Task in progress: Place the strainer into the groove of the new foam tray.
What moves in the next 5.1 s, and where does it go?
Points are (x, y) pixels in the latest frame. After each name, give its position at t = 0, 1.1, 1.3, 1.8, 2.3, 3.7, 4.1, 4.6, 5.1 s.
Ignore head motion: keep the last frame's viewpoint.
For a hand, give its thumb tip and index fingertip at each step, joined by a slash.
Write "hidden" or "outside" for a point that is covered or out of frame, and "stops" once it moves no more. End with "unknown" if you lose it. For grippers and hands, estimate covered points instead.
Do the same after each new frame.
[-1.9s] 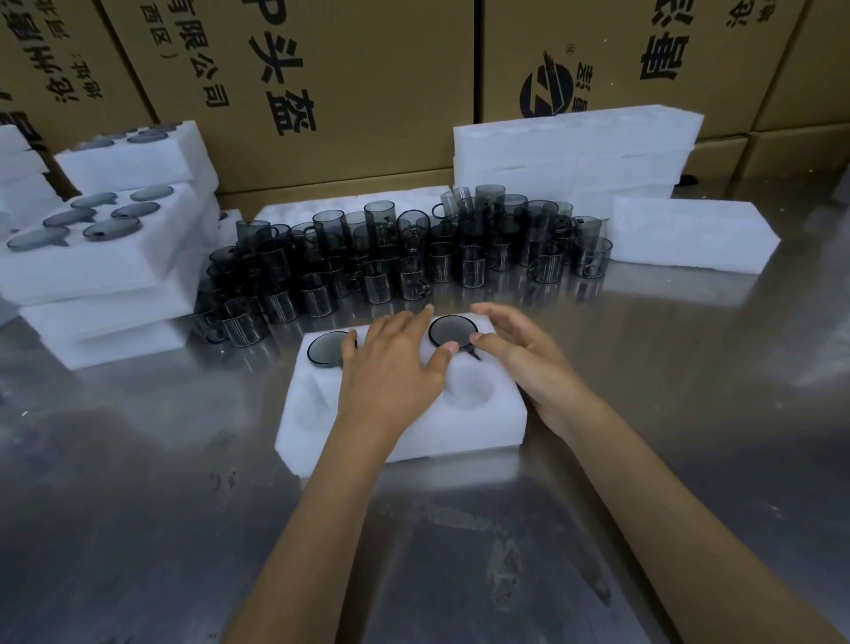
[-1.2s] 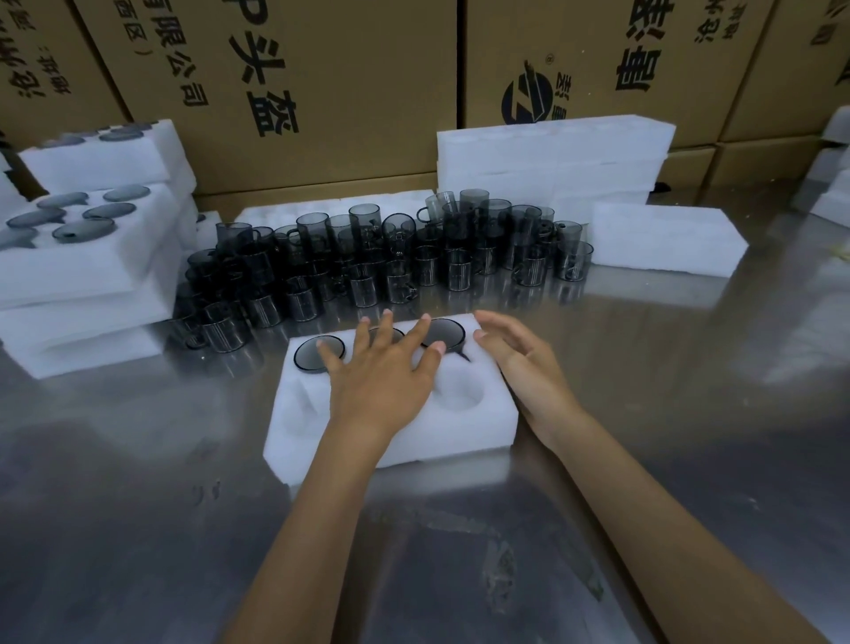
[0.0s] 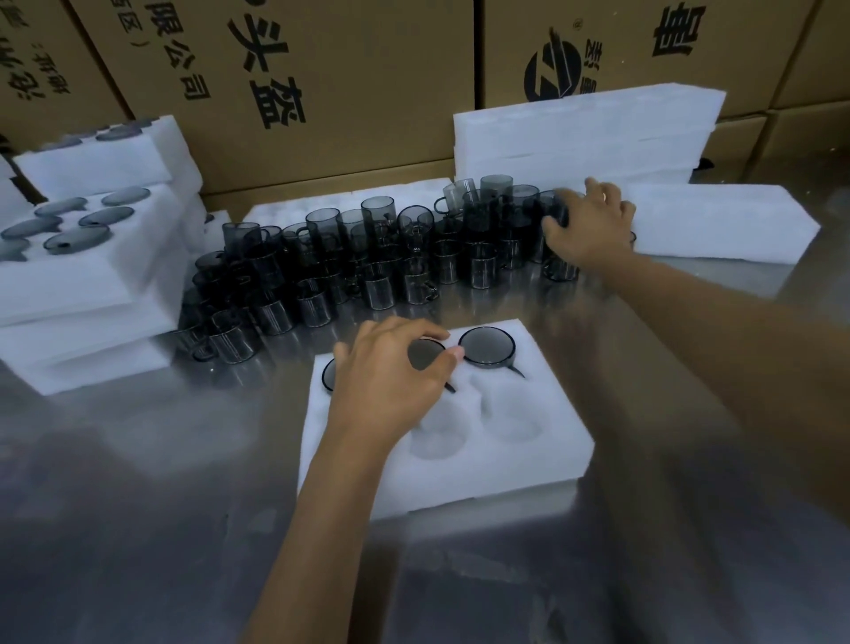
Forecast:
smoky glass strainer cup: (558, 212) (497, 308) (511, 357) (511, 379) (515, 398) (509, 408) stops
smoky glass strainer cup: (416, 226) (416, 226) (416, 226) (416, 226) (416, 226) (416, 226) (421, 224) (452, 220) (431, 404)
left hand: (460, 340)/(448, 332) (506, 372)/(476, 272) (543, 407)/(508, 313) (496, 408)/(485, 342) (503, 394)/(501, 362) (384, 250)/(406, 243) (431, 244)/(420, 234) (427, 236)/(424, 229) (387, 380)/(412, 372)
right hand: (552, 221)/(561, 195) (507, 348)/(527, 323) (514, 378)/(506, 306) (515, 409)/(502, 345) (523, 363)/(502, 359) (547, 320)/(537, 309) (544, 314)/(535, 304) (551, 289)/(559, 261) (421, 418)/(415, 355)

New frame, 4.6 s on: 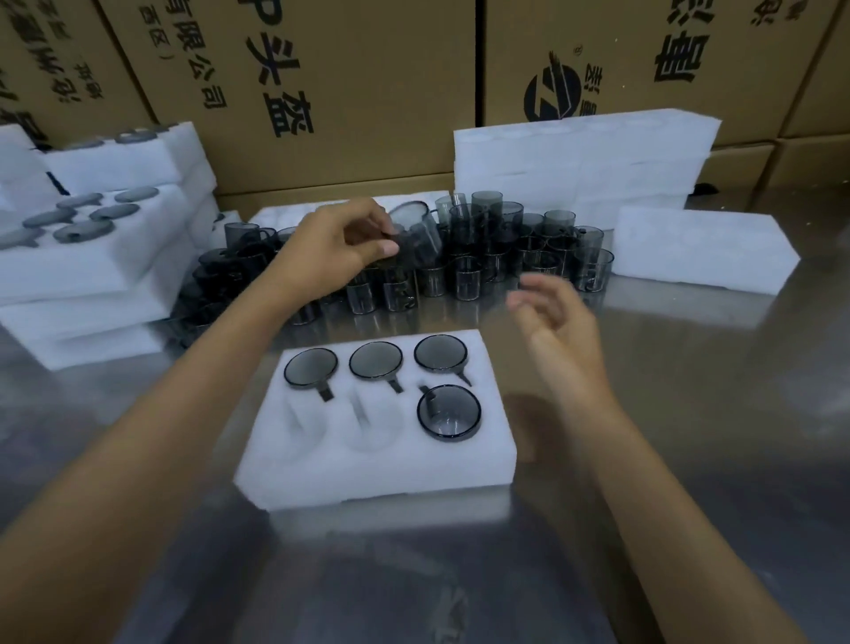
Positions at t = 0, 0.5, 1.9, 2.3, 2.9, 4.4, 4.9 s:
smoky glass strainer cup: (414, 232) (358, 404) (365, 421) (371, 422) (362, 425) stops
smoky glass strainer cup: hidden hidden hidden hidden hidden (277, 407) (291, 420)
left hand: (392, 247)/(390, 239) (332, 377)/(352, 371) (351, 400)/(331, 325) (358, 402)/(338, 324) (255, 344)/(252, 326) (250, 429)/(275, 359) (261, 404)/(287, 348)
right hand: (505, 304)/(516, 277) (349, 414)/(355, 355) (384, 407)/(423, 322) (381, 405)/(416, 309) (347, 388)/(404, 316) (277, 432)/(267, 361) (286, 455)/(282, 395)

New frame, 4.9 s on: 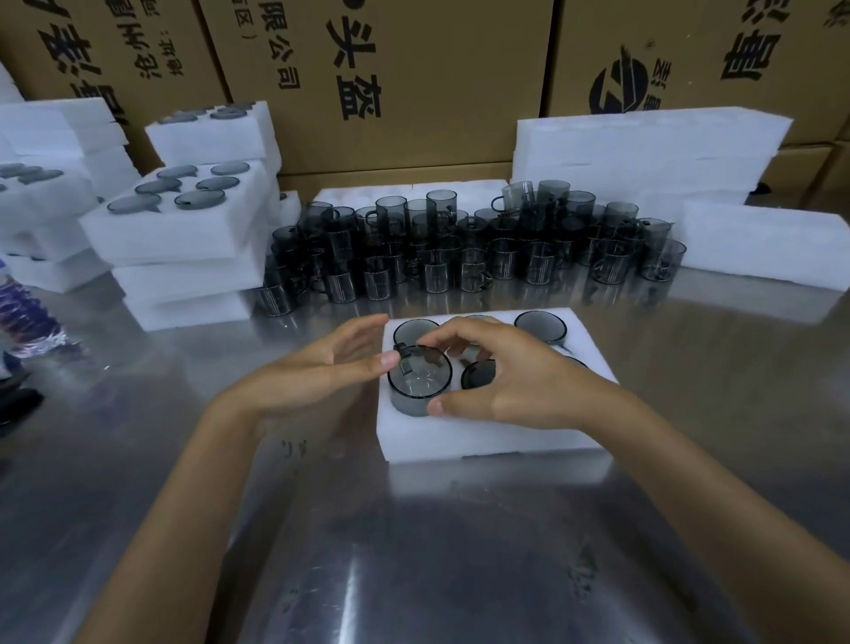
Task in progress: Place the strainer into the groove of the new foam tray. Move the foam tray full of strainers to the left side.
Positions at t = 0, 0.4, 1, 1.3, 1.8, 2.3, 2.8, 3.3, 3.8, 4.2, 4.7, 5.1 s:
white foam tray: (494, 389) (494, 389) (494, 389) (498, 389) (450, 342) (165, 93) (157, 162) (160, 161) (166, 166) stops
white foam tray: (766, 244) (766, 244) (766, 244) (766, 244) (766, 244) (766, 244) (766, 244) (766, 244) (766, 244) (766, 244) (780, 230) (798, 240)
smoky glass strainer cup: (539, 327) (539, 327) (539, 327) (539, 327) (506, 294) (216, 10) (211, 117) (215, 113) hidden hidden hidden hidden
smoky glass strainer cup: (574, 364) (574, 364) (574, 364) (574, 364) (524, 346) (186, 34) (192, 124) (196, 119) hidden hidden hidden hidden
smoky glass strainer cup: (482, 378) (482, 378) (482, 378) (482, 378) (448, 342) (151, 91) (166, 148) (161, 144) hidden hidden hidden hidden
smoky glass strainer cup: (420, 378) (419, 384) (419, 389) (420, 388) (369, 339) (72, 96) (89, 156) (89, 149) hidden hidden hidden hidden
left hand: (397, 362)/(399, 316) (401, 370)/(393, 317) (398, 385)/(380, 309) (414, 385)/(421, 335) (366, 337)/(372, 301) (129, 93)/(84, 148) (183, 153)/(90, 200) (234, 196)/(126, 195) (510, 324)/(491, 268) (558, 316)/(544, 300) (557, 305)/(547, 294) (555, 305)/(548, 295)
right hand: (426, 407)/(417, 354) (433, 354)/(433, 304) (427, 359)/(431, 310) (427, 356)/(438, 314) (598, 312)/(597, 307) (575, 357)/(580, 349) (575, 355)/(575, 352) (576, 357)/(572, 354) (577, 352)/(574, 346) (692, 280)/(705, 253) (718, 263)/(725, 234) (755, 249)/(753, 226)

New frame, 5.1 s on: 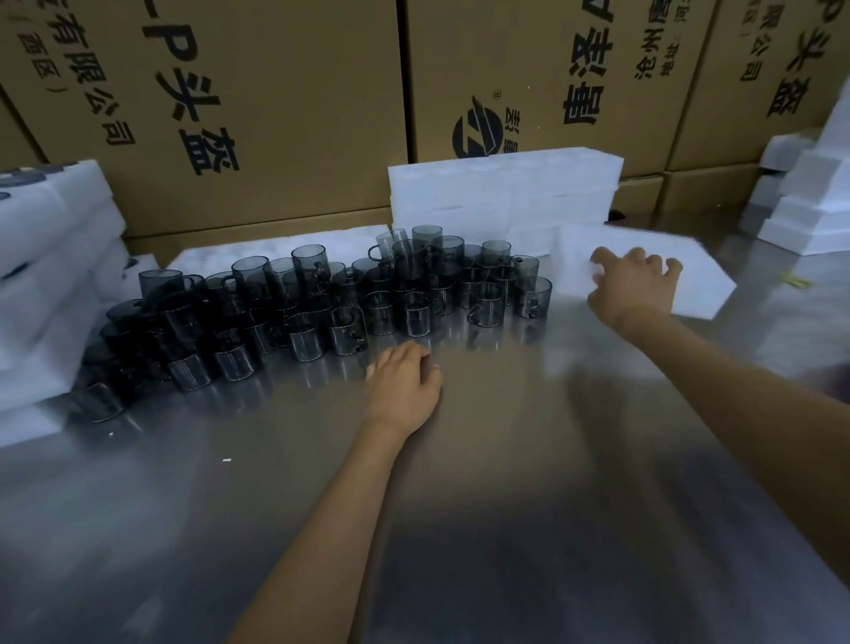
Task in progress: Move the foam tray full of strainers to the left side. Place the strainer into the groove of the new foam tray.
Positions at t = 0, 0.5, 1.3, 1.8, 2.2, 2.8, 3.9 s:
white foam tray: (640, 271) (441, 412) (394, 458) (404, 467) stops
smoky glass strainer cup: (348, 331) (346, 332) (344, 335) (328, 328) (299, 373) (318, 411) (323, 420)
left hand: (433, 360)/(428, 349) (327, 357)/(316, 349) (311, 402)/(316, 376) (295, 394)/(289, 368) (329, 410)/(293, 336) (346, 439)/(322, 377) (320, 419)/(301, 365)
right hand: (606, 284)/(602, 261) (397, 462)/(377, 432) (343, 343)/(364, 342) (354, 344)/(360, 350) (324, 425)/(336, 423) (346, 402)/(338, 377) (344, 416)/(345, 373)

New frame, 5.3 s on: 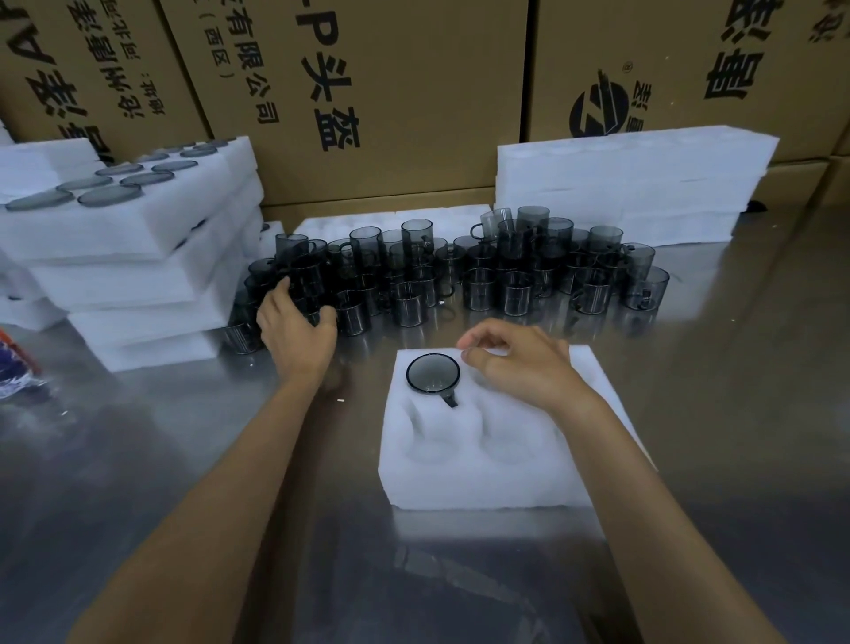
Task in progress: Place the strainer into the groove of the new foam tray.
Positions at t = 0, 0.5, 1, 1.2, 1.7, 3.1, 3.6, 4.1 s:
smoky glass strainer cup: (305, 287) (315, 279) (449, 311) (458, 346) (443, 364) (435, 434) stops
left hand: (322, 309)/(283, 283) (316, 283)/(316, 271) (461, 333)/(455, 317) (459, 377)/(436, 300) (431, 376)/(423, 309) (417, 425)/(402, 351) (420, 435)/(416, 368) (420, 438)/(419, 368)
right hand: (465, 348)/(463, 350) (465, 346)/(462, 351) (451, 347)/(459, 302) (447, 383)/(453, 317) (418, 402)/(455, 340) (443, 408)/(443, 369) (434, 409)/(441, 374) (450, 407)/(443, 376)

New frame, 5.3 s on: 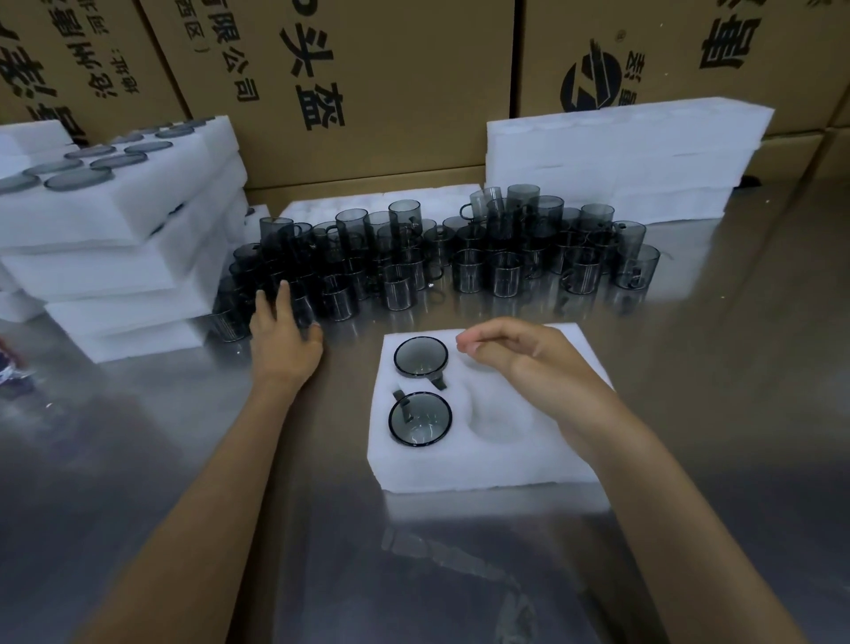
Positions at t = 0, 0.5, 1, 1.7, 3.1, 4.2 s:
smoky glass strainer cup: (300, 304) (301, 319) (452, 310) (480, 325) (486, 352) (477, 352)
left hand: (315, 325)/(283, 285) (332, 325)/(312, 321) (467, 345)/(433, 287) (482, 364)/(475, 277) (479, 351)/(473, 319) (338, 323)/(336, 296)
right hand: (470, 345)/(458, 341) (488, 341)/(469, 330) (465, 333)/(469, 303) (503, 284)/(474, 294) (509, 346)/(498, 324) (561, 345)/(551, 315)

